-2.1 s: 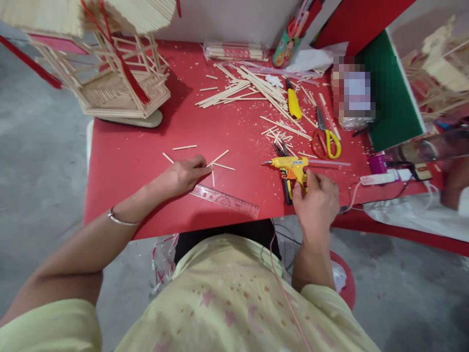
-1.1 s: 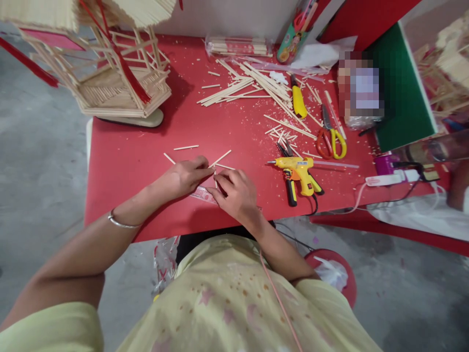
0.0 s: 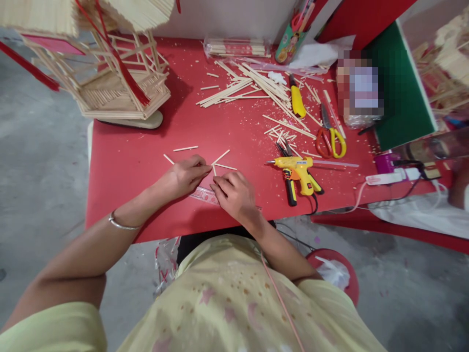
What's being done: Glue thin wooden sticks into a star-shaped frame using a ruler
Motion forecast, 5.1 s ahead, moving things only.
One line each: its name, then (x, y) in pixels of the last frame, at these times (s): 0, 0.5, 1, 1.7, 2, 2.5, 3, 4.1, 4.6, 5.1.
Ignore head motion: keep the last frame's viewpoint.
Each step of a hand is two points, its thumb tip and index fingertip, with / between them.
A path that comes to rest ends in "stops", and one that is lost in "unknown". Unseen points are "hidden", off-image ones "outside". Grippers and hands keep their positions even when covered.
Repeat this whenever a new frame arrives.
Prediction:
yellow hot glue gun: (295, 166) (295, 166) (295, 166) (295, 166) (298, 167) (249, 154) (235, 157) (235, 157) (237, 155) (255, 163)
clear plastic ruler: (217, 198) (217, 198) (227, 202) stops
left hand: (205, 174)/(214, 171) (206, 174)/(214, 171) (206, 174)/(213, 171) (206, 175)/(208, 175) (205, 173)/(207, 176) (203, 172)/(206, 177) (203, 171)/(206, 177) (204, 171)/(206, 177) (205, 172)/(205, 178) (207, 170)/(203, 174)
right hand: (214, 184)/(211, 178) (214, 185)/(213, 181) (231, 209)/(235, 200) (296, 185)/(305, 171) (304, 186)/(304, 182) (257, 169)/(262, 154) (241, 168)/(248, 155) (242, 169)/(249, 156) (245, 168)/(252, 154) (261, 177)/(267, 164)

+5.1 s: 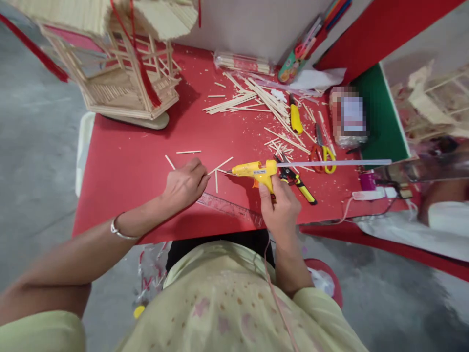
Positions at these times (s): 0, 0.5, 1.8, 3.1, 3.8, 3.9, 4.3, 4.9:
yellow hot glue gun: (258, 172) (265, 180) (295, 183) stops
clear plastic ruler: (230, 210) (230, 210) (230, 210) (210, 199) (209, 197) stops
left hand: (209, 175)/(204, 178) (207, 172)/(201, 174) (201, 171)/(200, 172) (196, 172)/(199, 174) (200, 172)/(198, 173) stops
right hand: (262, 186)/(267, 174) (269, 194)/(273, 181) (303, 190)/(302, 191) (212, 208)/(206, 196) stops

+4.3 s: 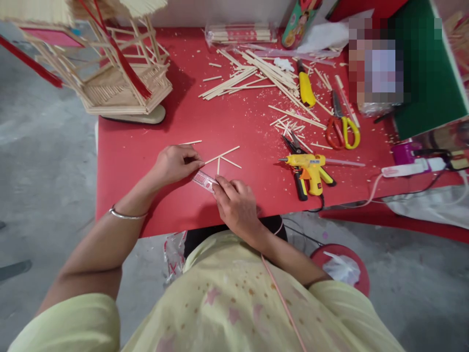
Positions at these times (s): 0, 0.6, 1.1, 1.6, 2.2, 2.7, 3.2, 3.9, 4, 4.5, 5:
right hand: (218, 196)/(210, 186) (217, 195)/(211, 185) (218, 195)/(212, 185) (218, 195)/(213, 185) (219, 196)/(212, 185) (218, 193)/(213, 181) (217, 193)/(215, 176) (227, 200)/(228, 186) stops

